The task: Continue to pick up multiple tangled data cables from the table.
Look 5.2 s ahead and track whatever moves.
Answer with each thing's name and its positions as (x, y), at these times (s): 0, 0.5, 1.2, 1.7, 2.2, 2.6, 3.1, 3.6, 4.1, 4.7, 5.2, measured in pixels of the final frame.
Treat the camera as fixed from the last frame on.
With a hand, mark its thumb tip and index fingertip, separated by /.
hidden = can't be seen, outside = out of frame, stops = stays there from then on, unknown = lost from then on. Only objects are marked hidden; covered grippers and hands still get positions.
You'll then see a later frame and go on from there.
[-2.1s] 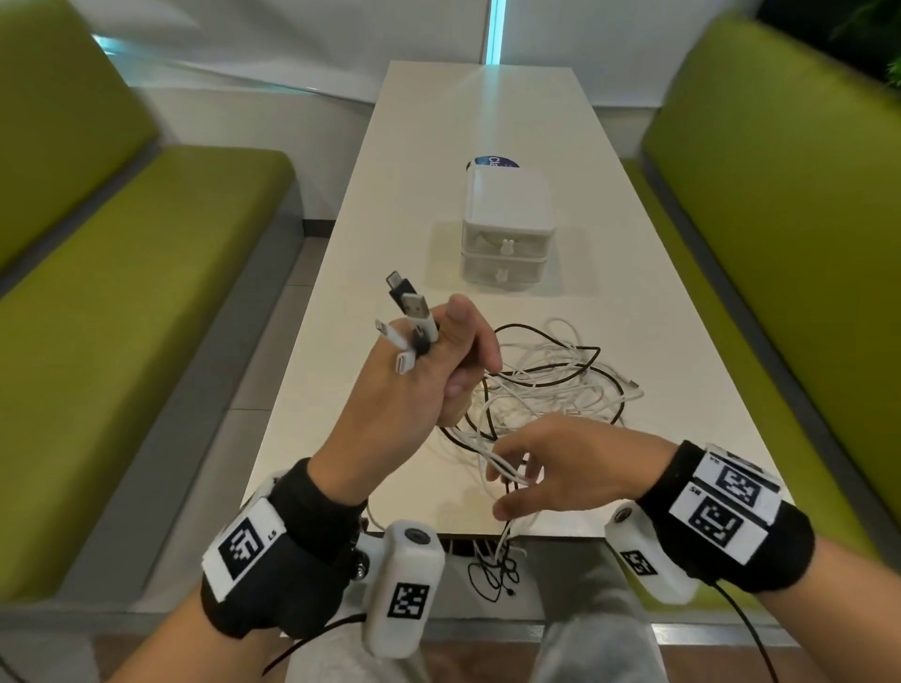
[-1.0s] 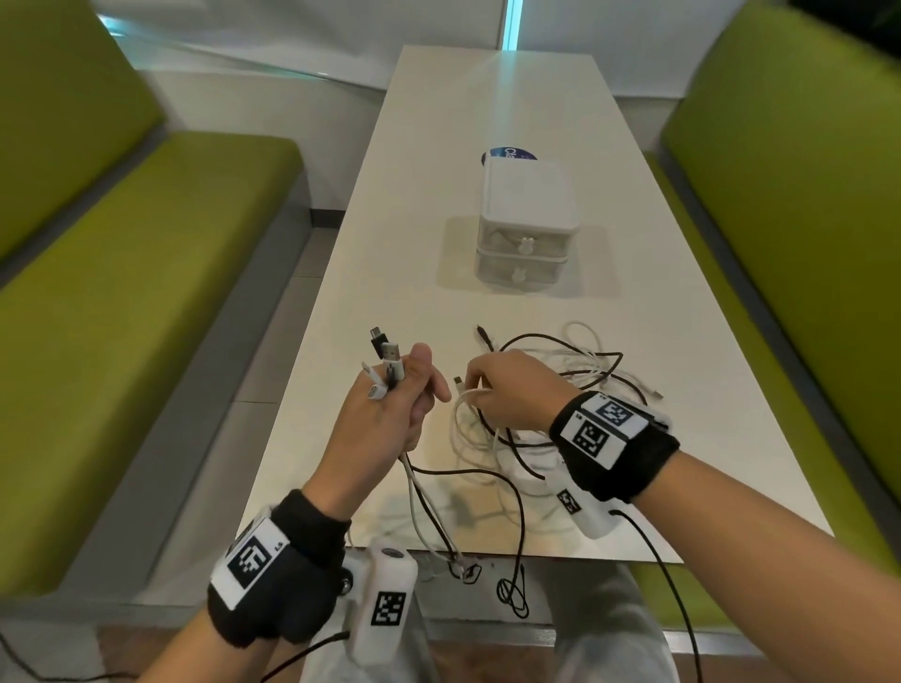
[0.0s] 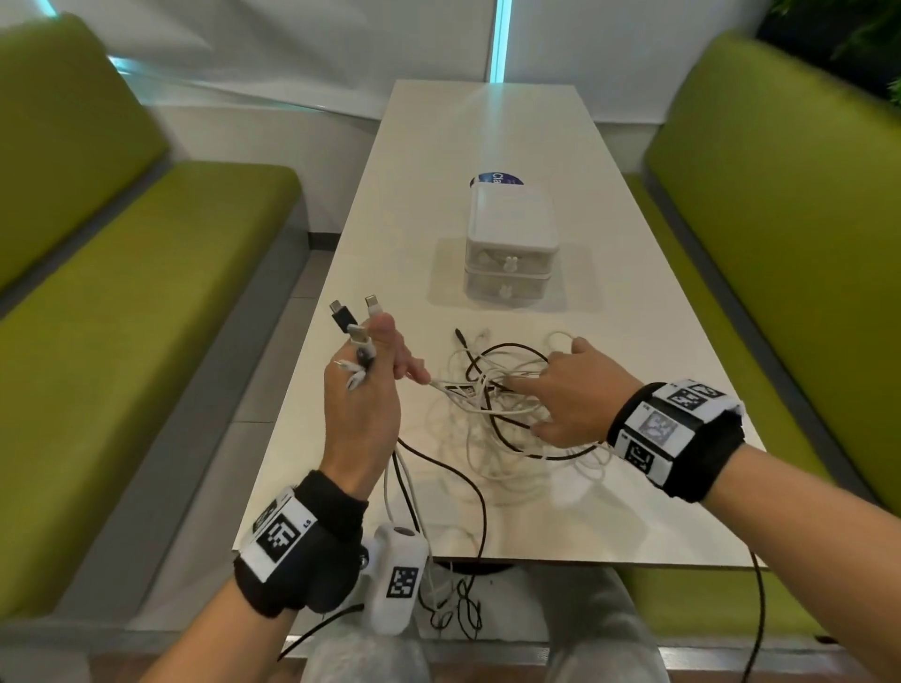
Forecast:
bundle of black and white data cables: (358, 346) (346, 349) (425, 387) (452, 423) (358, 357) (444, 392) (506, 424) (438, 374) (492, 413) (345, 356) (494, 419)
white data cable: (448, 387) (433, 399) (460, 410) (484, 408) (426, 359) (485, 401) (487, 400) (488, 400) (463, 386) (430, 367) (400, 389)
left hand: (373, 313)/(396, 363) (366, 314)/(397, 358) (463, 391)/(446, 394) (471, 444)/(470, 456) (359, 359)/(386, 369) (433, 393)/(465, 351) (482, 427)/(502, 413) (417, 383)/(432, 365) (476, 413)/(486, 428) (360, 329)/(386, 342) (463, 418)/(489, 396)
right hand: (528, 418)/(502, 380) (428, 434)/(438, 433) (470, 413)/(490, 415) (499, 401)/(508, 409) (521, 442)/(556, 446) (515, 421)/(509, 423) (508, 439)/(508, 414) (517, 408)/(529, 439) (503, 404)/(515, 435) (501, 408)/(493, 411) (510, 416)/(500, 413)

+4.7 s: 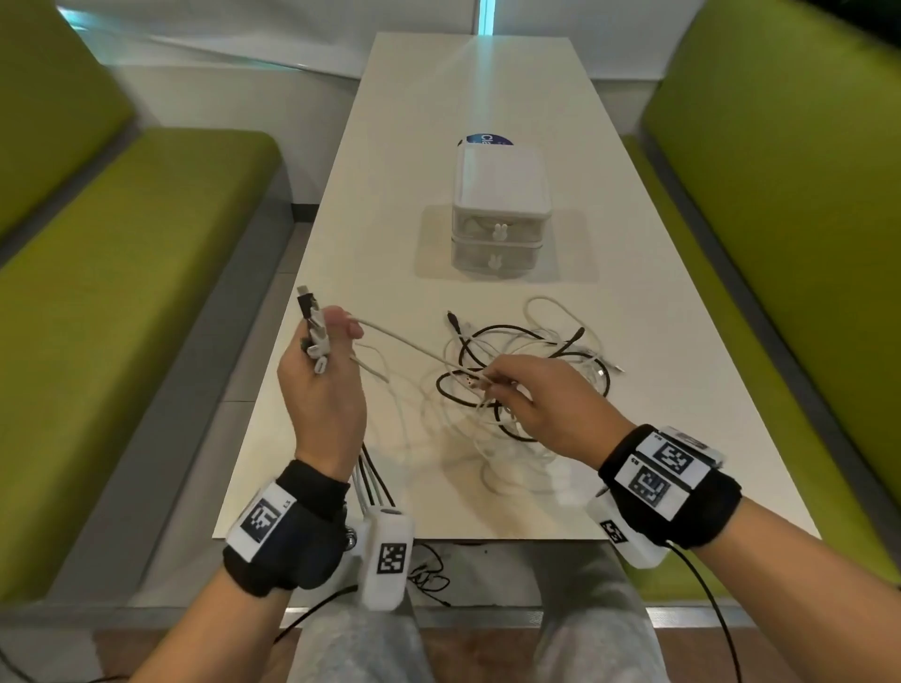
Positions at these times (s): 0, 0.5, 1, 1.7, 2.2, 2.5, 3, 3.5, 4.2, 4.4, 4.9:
bundle of black and white data cables: (315, 335) (482, 397) (409, 346) (402, 356) (485, 449) (466, 415) (405, 379) (398, 383) (381, 390) (369, 380) (322, 375)
white data cable: (411, 345) (382, 368) (448, 355) (448, 344) (393, 378) (352, 403) (450, 372) (454, 409) (448, 454) (433, 467) (382, 467)
left hand: (331, 305)/(360, 319) (449, 397)/(477, 374) (385, 359)/(413, 337) (383, 370)/(415, 315) (490, 413)/(531, 370) (438, 417)/(465, 401) (386, 389)/(409, 370) (400, 378)/(427, 335) (415, 370)/(429, 392) (398, 356)/(418, 383) (347, 346)/(373, 372)
right hand: (489, 386)/(481, 390) (499, 395)/(488, 391) (496, 375)/(505, 402) (492, 396)/(510, 416) (505, 407)/(504, 407) (490, 404)/(502, 419) (498, 394)/(513, 418) (463, 446)/(471, 461) (516, 458)/(518, 478) (458, 386)/(460, 389) (404, 459)/(393, 450)

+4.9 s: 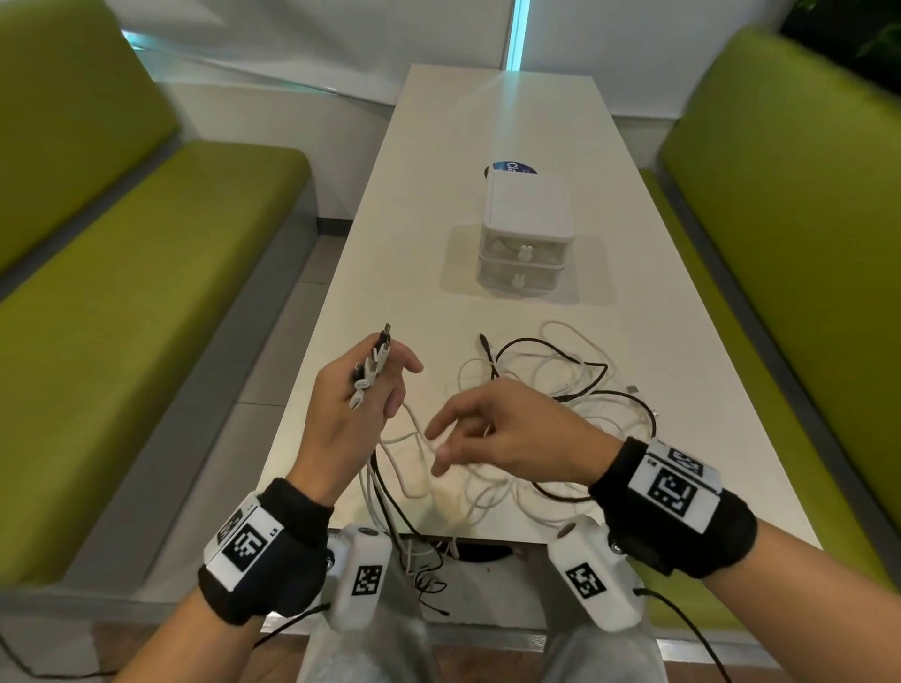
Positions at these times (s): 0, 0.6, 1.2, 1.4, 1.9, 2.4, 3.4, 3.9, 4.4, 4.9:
bundle of black and white data cables: (370, 370) (387, 364) (432, 358) (432, 361) (428, 363) (435, 366) (480, 383) (382, 333) (422, 357) (366, 331)
white data cable: (420, 458) (419, 449) (467, 446) (466, 477) (455, 485) (454, 485) hidden hidden hidden hidden
white data cable: hidden hidden hidden hidden hidden (475, 378) (513, 429) (474, 478) (460, 449) (455, 344)
left hand: (394, 345)/(415, 370) (420, 340)/(439, 370) (462, 330)/(488, 367) (462, 335)/(489, 385) (452, 335)/(477, 390) (461, 343)/(481, 388) (483, 379)/(503, 373) (411, 309)/(435, 350) (450, 343)/(459, 370) (385, 309)/(406, 347)
right hand: (438, 452)/(428, 444) (428, 446)/(419, 402) (494, 476)/(464, 464) (504, 399)/(481, 404) (478, 393)/(482, 369) (478, 409)/(475, 418) (505, 346)/(497, 340) (461, 441)/(457, 440) (488, 434)/(510, 463) (548, 388)/(550, 418)

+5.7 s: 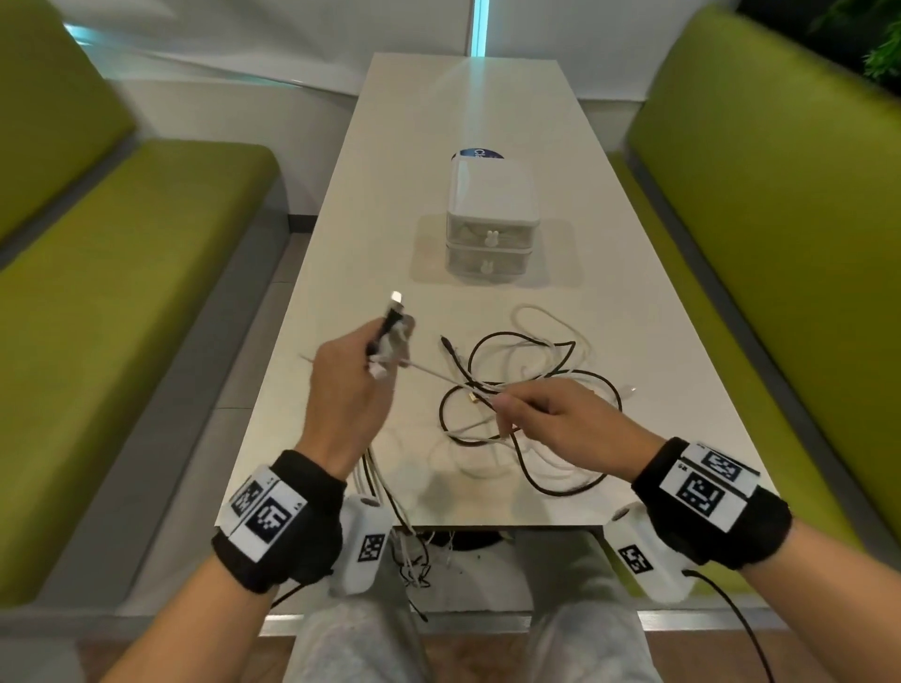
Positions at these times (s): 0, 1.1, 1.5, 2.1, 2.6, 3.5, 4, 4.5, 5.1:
bundle of black and white data cables: (387, 344) (355, 335) (391, 360) (376, 356) (372, 333) (386, 361) (393, 377) (360, 376) (289, 342)
black data cable: (490, 397) (490, 397) (490, 397) (490, 397) (446, 369) (456, 386) (459, 453) (478, 345) (439, 403)
white data cable: (439, 375) (436, 362) (440, 445) (464, 480) (456, 460) (474, 500) (479, 509) (484, 500) (434, 469)
left hand: (406, 325)/(419, 339) (373, 310)/(396, 337) (417, 336)/(440, 362) (411, 327)/(442, 365) (406, 312)/(426, 356) (416, 334)/(439, 371) (431, 355)/(446, 379) (388, 351)/(416, 385) (335, 320)/(360, 356)
right hand: (492, 397)/(508, 439) (488, 438)/(482, 469) (483, 465)/(483, 479) (504, 397)/(491, 396) (461, 369)/(467, 364) (473, 347)/(463, 344) (439, 408)/(425, 402) (422, 405)/(427, 414) (465, 413)/(499, 428)

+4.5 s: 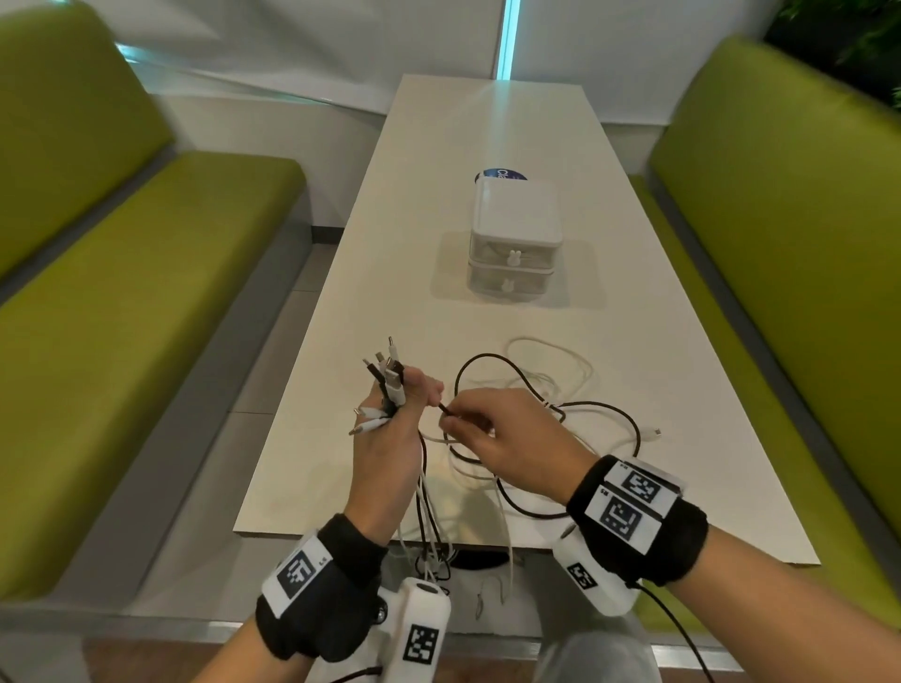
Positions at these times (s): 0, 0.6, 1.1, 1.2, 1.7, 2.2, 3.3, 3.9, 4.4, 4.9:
bundle of black and white data cables: (386, 390) (320, 355) (406, 366) (360, 356) (431, 379) (444, 373) (418, 368) (421, 377) (437, 387) (432, 383)
black data cable: (514, 369) (475, 424) (496, 392) (496, 375) (515, 328) (535, 336) (562, 406) (515, 430) (507, 431) (509, 441)
tangled white data cables: (538, 387) (538, 387) (526, 435) (534, 428) (529, 399) (511, 374) (523, 356) (529, 371) (516, 371) (532, 361)
white data cable: (504, 521) (455, 486) (423, 498) (418, 483) hidden hidden hidden hidden hidden hidden
left hand: (414, 367)/(439, 402) (365, 335)/(387, 371) (438, 350)/(441, 392) (399, 330)/(411, 379) (444, 365)/(462, 367) (472, 352)/(485, 358) (449, 346)/(477, 356) (452, 364)/(459, 358) (466, 379)/(477, 381) (461, 367)/(473, 362)
right hand: (442, 421)/(446, 430) (485, 432)/(517, 447) (501, 401)/(535, 417) (513, 385)/(534, 408) (537, 276)/(514, 286) (500, 265)/(475, 238) (484, 448)/(468, 404) (596, 405)/(585, 388) (552, 423)/(547, 417) (555, 404)/(539, 392)

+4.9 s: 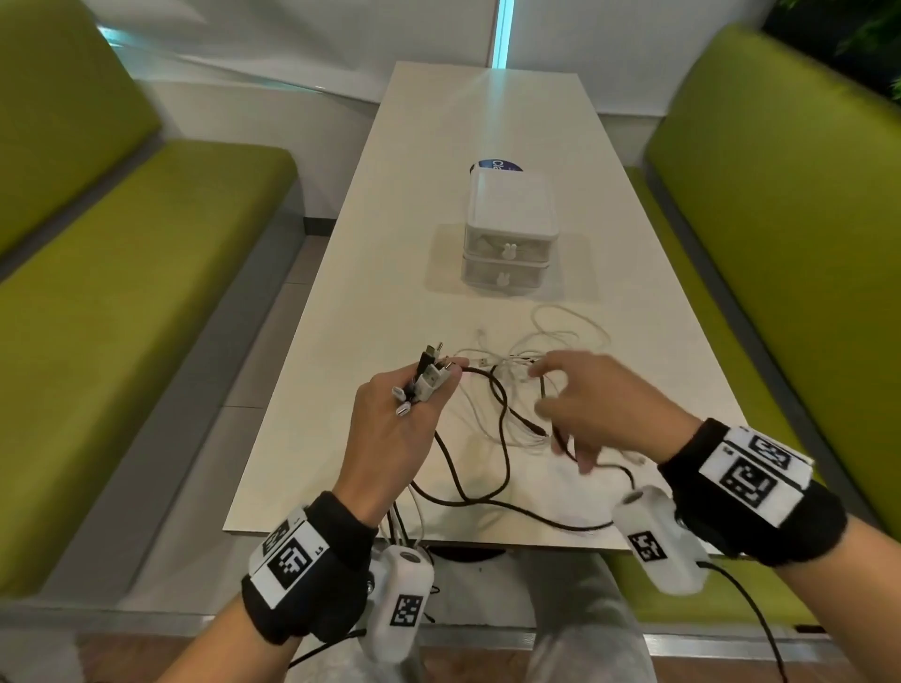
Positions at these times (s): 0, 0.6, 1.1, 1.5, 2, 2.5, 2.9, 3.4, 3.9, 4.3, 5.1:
bundle of black and white data cables: (425, 380) (423, 383) (382, 367) (271, 347) (471, 421) (451, 405) (477, 417) (339, 343) (313, 348) (335, 359) (364, 368)
black data cable: (504, 444) (492, 444) (472, 431) (446, 452) (409, 376) (510, 342) (377, 401) (443, 362) (447, 362) (456, 377) (441, 448)
tangled white data cables: (528, 360) (533, 372) (533, 372) (533, 372) (533, 372) (533, 372) (533, 372) (533, 372) (519, 388) (509, 375) (516, 386)
left hand: (455, 364)/(467, 359) (449, 372)/(461, 371) (411, 341)/(435, 355) (297, 315)/(325, 322) (466, 419)/(503, 388) (433, 409)/(475, 344) (487, 420)/(484, 415) (363, 318)/(380, 328) (333, 310)/(349, 333) (360, 325)/(373, 342) (391, 342)/(410, 351)
right hand: (551, 401)/(535, 388) (529, 419)/(533, 417) (449, 445)/(456, 456) (457, 516)/(464, 527) (484, 425)/(495, 456) (499, 394)/(515, 435) (492, 428)/(505, 456) (522, 403)/(539, 432) (567, 362)/(563, 370) (577, 352)/(565, 347) (518, 539)/(509, 547)

